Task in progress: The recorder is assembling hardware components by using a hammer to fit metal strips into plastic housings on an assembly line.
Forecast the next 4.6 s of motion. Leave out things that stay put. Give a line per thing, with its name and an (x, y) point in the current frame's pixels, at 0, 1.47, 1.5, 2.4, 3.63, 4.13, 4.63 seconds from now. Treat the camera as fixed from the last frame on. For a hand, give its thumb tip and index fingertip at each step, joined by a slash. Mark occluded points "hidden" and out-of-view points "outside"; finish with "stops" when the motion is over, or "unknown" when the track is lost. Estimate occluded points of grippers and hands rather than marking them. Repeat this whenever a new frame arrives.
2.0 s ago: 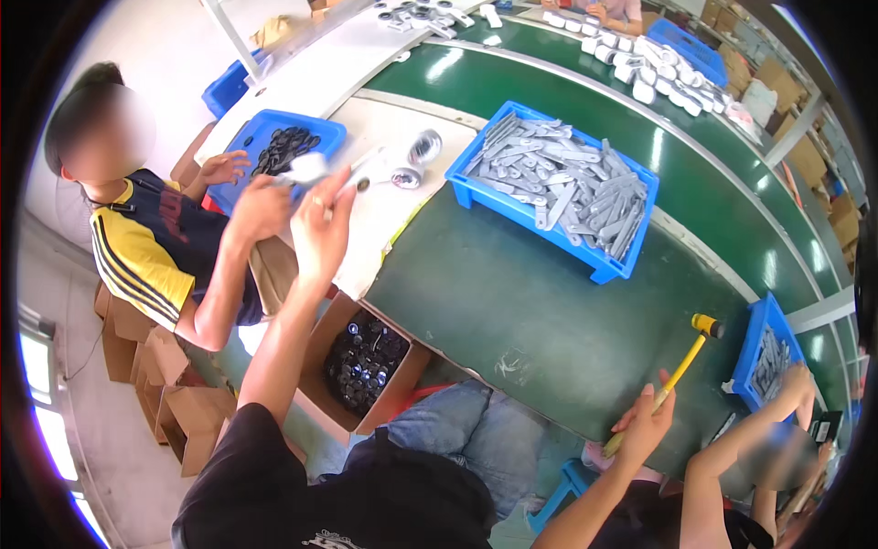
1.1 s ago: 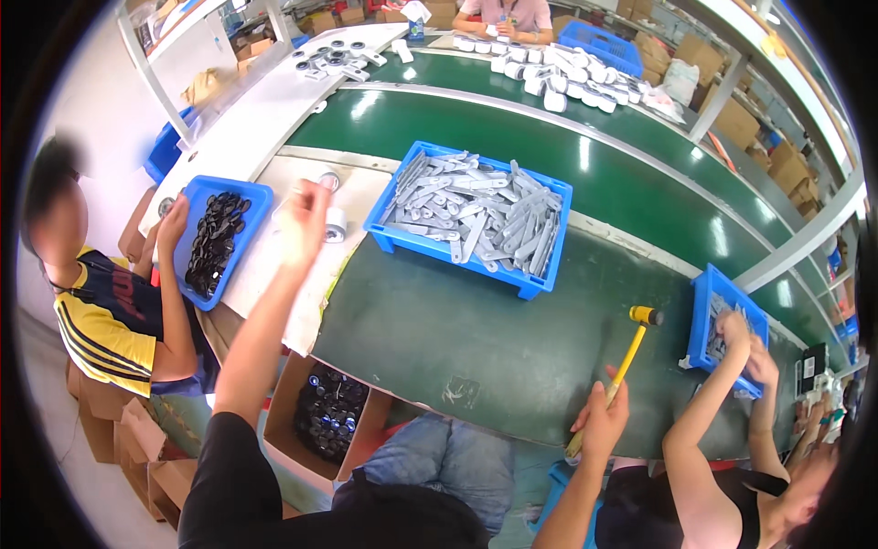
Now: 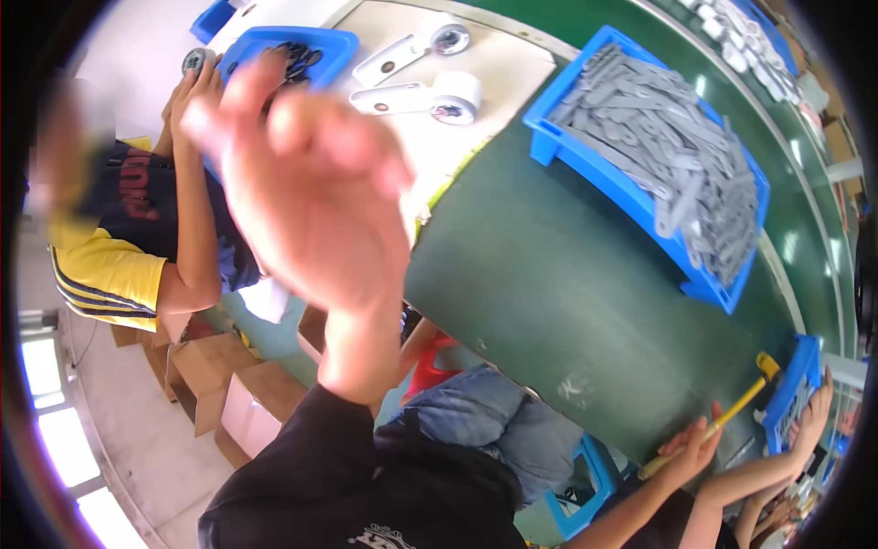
yellow mallet: (738, 405) (729, 454) (728, 457) (702, 456) (686, 384) (556, 423) (482, 459)
gray metal strip: hidden (738, 357) (738, 357) (738, 357) (609, 385) hidden hidden
left hand: (182, 153)/(274, 75) (431, 288)/(433, 306) (430, 293)/(431, 310) (411, 281)/(407, 303) (522, 328)/(521, 307) (461, 321)/(458, 327) (456, 323)/(443, 335)
right hand: (704, 417)/(717, 403) (689, 459)/(701, 446) (688, 460)/(700, 447) (670, 455)/(672, 448) (623, 403)/(636, 410) (540, 454)/(558, 444) (509, 480)/(511, 466)

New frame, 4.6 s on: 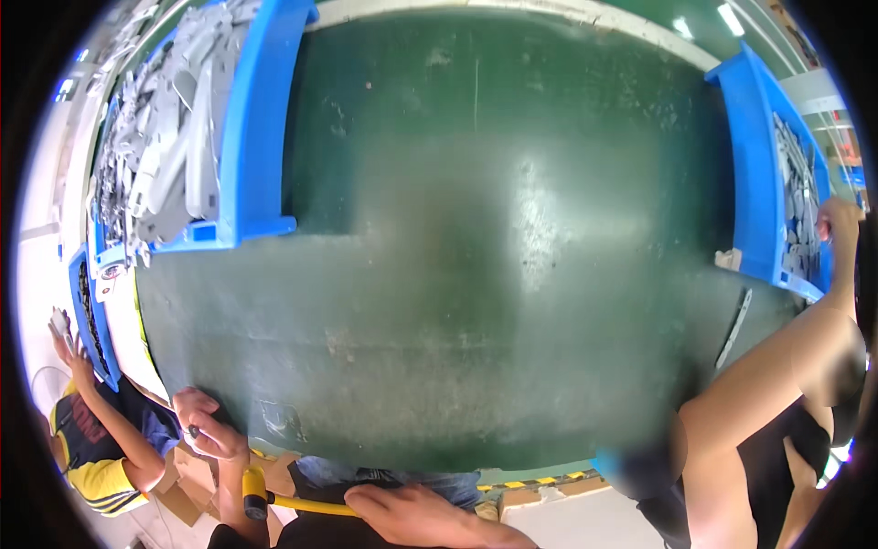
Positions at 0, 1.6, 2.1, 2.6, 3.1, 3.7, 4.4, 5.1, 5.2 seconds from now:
yellow mallet: (309, 505) (519, 390) (588, 340) (584, 336) outside outside outside (331, 25) outside
gray metal strip: hidden hidden (193, 385) (199, 355) (198, 365) (185, 368) (189, 359) (190, 344) (171, 339)
left hand: (197, 410)/(211, 418) (213, 385)/(222, 389) (185, 384)/(202, 381) (190, 360)/(210, 356) (185, 363)/(211, 361) (169, 367)/(197, 365) (175, 359)/(203, 359) (179, 350)/(212, 349) (161, 345)/(195, 346)
right hand: (368, 512)/(356, 500) (508, 446)/(515, 421) (561, 392)/(551, 370) (555, 390)/(557, 347) outside outside outside (303, 245)/(347, 136) (291, 171)/(340, 89)

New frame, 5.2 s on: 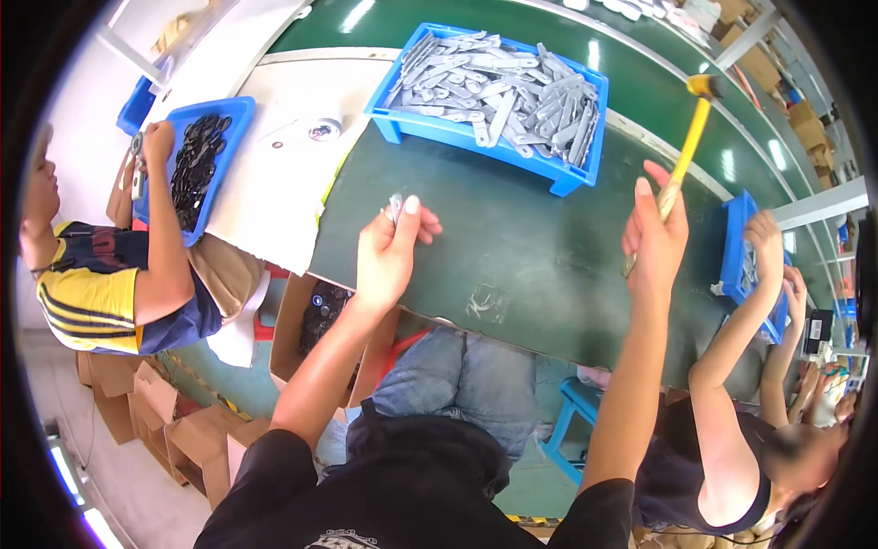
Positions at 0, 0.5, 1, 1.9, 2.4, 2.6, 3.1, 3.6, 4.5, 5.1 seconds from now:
yellow mallet: (685, 155) (681, 122) (679, 129) (670, 130) (599, 121) (576, 105) (688, 184) (718, 213) (743, 216) (740, 210)
gray metal strip: (395, 209) (502, 64) (514, 112) (489, 92) (532, 162) (552, 163) (649, 284) (678, 308) (703, 279) (703, 272)
gray metal strip: hidden hidden (681, 227) (681, 227) (681, 227) (681, 227) (681, 227) hidden hidden (421, 156)
gray metal strip: hidden hidden (688, 245) (688, 245) (688, 245) (688, 245) (688, 245) (677, 250) (563, 206) (439, 173)
left hand: (412, 203)/(432, 223) (522, 59)/(542, 80) (525, 96)/(536, 107) (471, 75)/(513, 116) (535, 147)/(562, 102) (550, 146)/(576, 107) (672, 238)/(664, 204) (656, 242)/(654, 235) (420, 65)/(409, 62) (408, 168)/(409, 157)
right hand: (642, 181)/(643, 165) (633, 139)/(630, 128) (620, 153)/(613, 138) (616, 158)/(602, 146) (556, 186)/(549, 170) (555, 196)/(556, 175) (657, 296)/(647, 278) (683, 318)/(673, 295) (692, 285)/(683, 279) (690, 282)/(679, 273)

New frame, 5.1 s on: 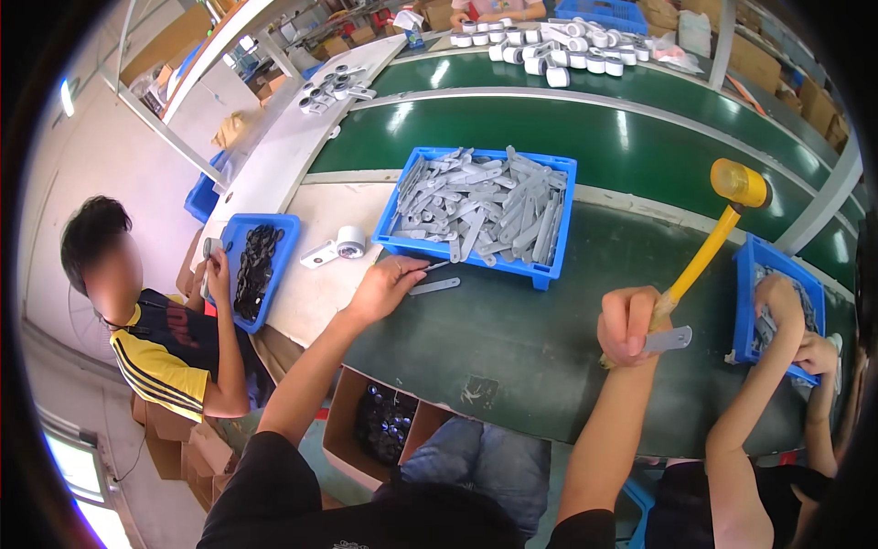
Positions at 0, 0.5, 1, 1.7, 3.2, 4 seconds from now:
yellow mallet: (701, 261) (655, 221) (665, 223) (650, 217) (654, 219) (628, 249)
gray metal strip: (664, 340) (621, 279) (636, 263) (622, 273) (625, 275) (608, 315)
left hand: (420, 279)/(421, 269) (415, 252)/(417, 270) (561, 349)/(541, 341) (566, 354)/(547, 345) (563, 341)/(544, 340) (548, 351)/(535, 347)
right hand: (650, 354)/(636, 348) (615, 304)/(603, 295) (629, 290)/(619, 288) (615, 295)/(607, 295) (619, 295)/(609, 295) (607, 319)/(592, 322)

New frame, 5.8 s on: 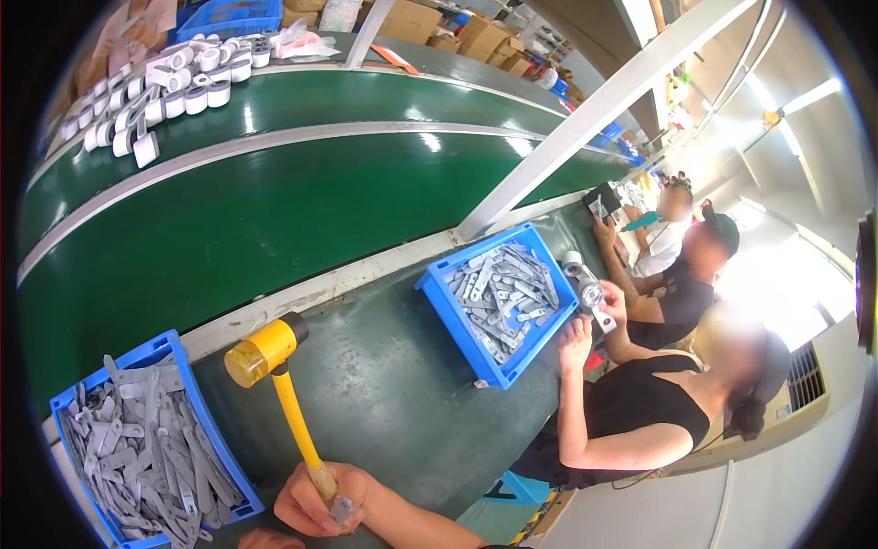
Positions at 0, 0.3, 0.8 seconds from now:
yellow mallet: (295, 419) (287, 418) (276, 400)
gray metal strip: (340, 509) (328, 505) (301, 478)
left hand: outside (309, 548)/(299, 547) (291, 533)/(282, 529)
right hand: (350, 522)/(333, 523) (343, 522)/(330, 523) (318, 497)/(306, 497)

